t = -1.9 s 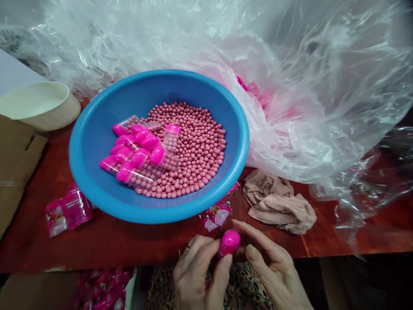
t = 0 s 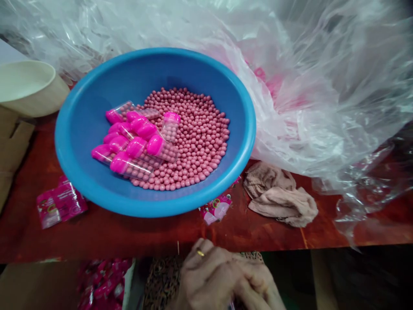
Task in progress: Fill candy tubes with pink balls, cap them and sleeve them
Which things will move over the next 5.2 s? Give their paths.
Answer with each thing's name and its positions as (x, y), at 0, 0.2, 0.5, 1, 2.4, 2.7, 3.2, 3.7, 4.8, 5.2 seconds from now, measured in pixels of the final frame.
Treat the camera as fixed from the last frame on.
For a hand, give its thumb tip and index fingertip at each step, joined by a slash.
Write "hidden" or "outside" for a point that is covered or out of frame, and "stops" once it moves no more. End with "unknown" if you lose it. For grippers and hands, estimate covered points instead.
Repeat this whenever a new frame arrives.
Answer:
clear candy tube with pink cap: hidden (234, 281) (229, 268) (224, 254) (220, 257) (217, 256) (217, 260) (225, 242) (229, 247) (229, 247)
pink printed sleeve label: hidden (236, 288) (229, 277) (224, 256) (217, 262) (214, 260) (212, 264) (224, 245) (222, 254) (222, 253)
left hand: (234, 274)/(247, 285) (198, 256)/(212, 248) (231, 269)/(229, 245) (221, 264)/(223, 245) (225, 269)/(220, 236) (223, 264)/(215, 228) (219, 272)/(215, 236) (218, 234)/(221, 218) (228, 255)/(223, 236) (227, 260)/(222, 239)

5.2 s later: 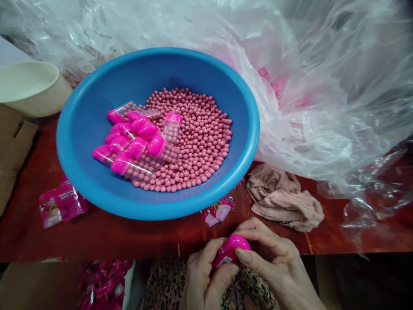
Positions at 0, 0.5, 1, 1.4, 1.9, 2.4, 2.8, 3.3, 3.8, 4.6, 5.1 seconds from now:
clear candy tube with pink cap: (230, 251) (240, 245) (237, 242) (234, 240) (229, 246) (240, 223) (238, 192) stops
pink printed sleeve label: (223, 257) (226, 257) (229, 254) (225, 250) (222, 251) (224, 260) (212, 240) (216, 237) (218, 251) (219, 241) (202, 230)
left hand: (229, 264)/(223, 242) (223, 259)/(223, 246) (226, 243)/(230, 241) (233, 256)/(226, 228) (228, 253)/(224, 235) (231, 246)/(236, 254) (209, 218)/(223, 224) (210, 218)/(216, 211) (214, 241)/(212, 228) (214, 233)/(216, 227) (200, 226)/(196, 218)
right hand: (234, 249)/(232, 247) (244, 237)/(244, 235) (239, 236)/(239, 233) (239, 234)/(238, 220) (231, 246)/(226, 240) (247, 208)/(242, 203) (254, 207)/(251, 182) (235, 241)/(225, 235) (242, 239)/(227, 239) (232, 244)/(235, 258) (243, 195)/(249, 187)

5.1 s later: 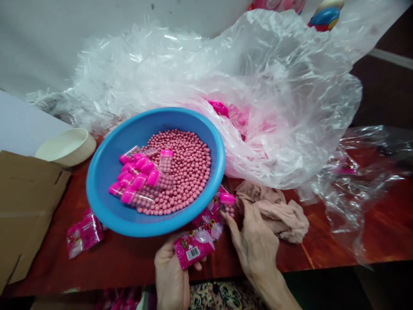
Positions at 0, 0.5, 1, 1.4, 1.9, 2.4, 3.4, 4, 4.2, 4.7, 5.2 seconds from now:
clear candy tube with pink cap: (226, 206) (236, 225) (234, 250) (237, 256) (239, 251) (234, 247) (245, 260) (244, 273) (238, 263) (242, 267) (242, 266)
pink printed sleeve label: (194, 247) (196, 250) (199, 256) (204, 260) (204, 258) (204, 258) (211, 266) (214, 273) (210, 266) (209, 267) (205, 265)
left hand: (193, 243)/(188, 236) (195, 243)/(190, 237) (195, 248)/(192, 240) (202, 252)/(201, 243) (201, 252)/(201, 242) (193, 256)/(198, 244) (202, 257)/(209, 250) (209, 258)/(214, 256) (205, 255)/(209, 252) (207, 253)/(209, 249) (207, 258)/(207, 252)
right hand: (227, 211)/(235, 203) (240, 227)/(234, 217) (243, 254)/(232, 234) (241, 248)/(232, 238) (242, 243)/(234, 235) (236, 249)/(232, 236) (241, 246)/(237, 247) (236, 263)/(233, 265) (234, 250)/(225, 247) (235, 277)/(229, 258) (233, 280)/(231, 262)

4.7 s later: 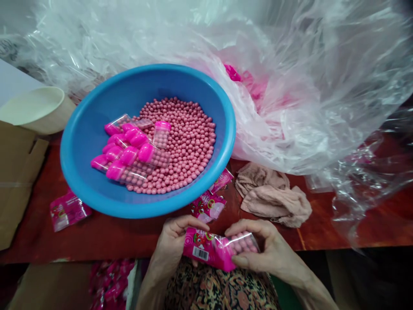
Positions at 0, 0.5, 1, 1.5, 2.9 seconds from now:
clear candy tube with pink cap: (239, 249) (239, 248) (238, 250) (229, 240) (216, 238)
pink printed sleeve label: (204, 247) (200, 246) (202, 246) (198, 216) (201, 215)
left hand: (203, 234)/(205, 230) (202, 238)/(203, 233) (181, 226)/(201, 223) (212, 226)/(215, 220) (202, 229)/(203, 229)
right hand: (232, 258)/(225, 239) (229, 261)/(227, 244) (227, 251)/(220, 244) (219, 239)/(218, 225) (219, 242)/(218, 217)

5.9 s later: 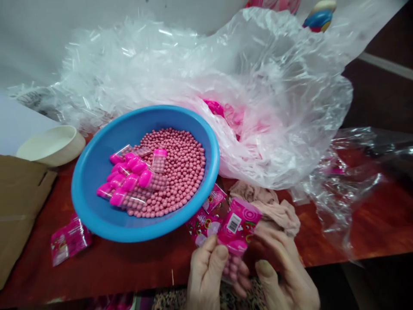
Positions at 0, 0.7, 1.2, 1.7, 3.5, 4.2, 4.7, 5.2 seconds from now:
clear candy tube with pink cap: (232, 261) (232, 258) (238, 273) (227, 252) (238, 252) (242, 251) (232, 234) (232, 254)
pink printed sleeve label: (239, 222) (257, 234) (269, 247) (244, 222) (222, 212) (222, 211) (214, 212) (219, 218)
left hand: (227, 241)/(239, 257) (243, 264)/(247, 264) unknown
right hand: (252, 258)/(247, 240) (240, 252)/(236, 246) (239, 252)/(237, 253) unknown

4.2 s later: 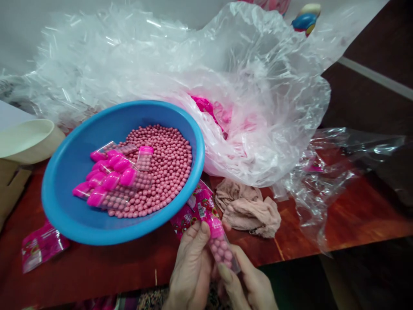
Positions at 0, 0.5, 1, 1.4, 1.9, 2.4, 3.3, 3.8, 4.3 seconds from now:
clear candy tube with pink cap: (223, 249) (216, 232) (216, 251) (216, 248) (217, 244) (213, 248) (220, 238) (222, 253) (225, 272)
pink printed sleeve label: (206, 209) (197, 211) (203, 217) (203, 216) (202, 213) (195, 217) (198, 215) (226, 222) (210, 221)
left hand: (208, 218)/(214, 225) (206, 221)/(216, 217) (203, 214)/(208, 223) (205, 212)/(209, 224) (209, 211)/(217, 219) (202, 212)/(212, 225) (199, 203)/(200, 206) (231, 213)/(242, 239) (203, 210)/(218, 217)

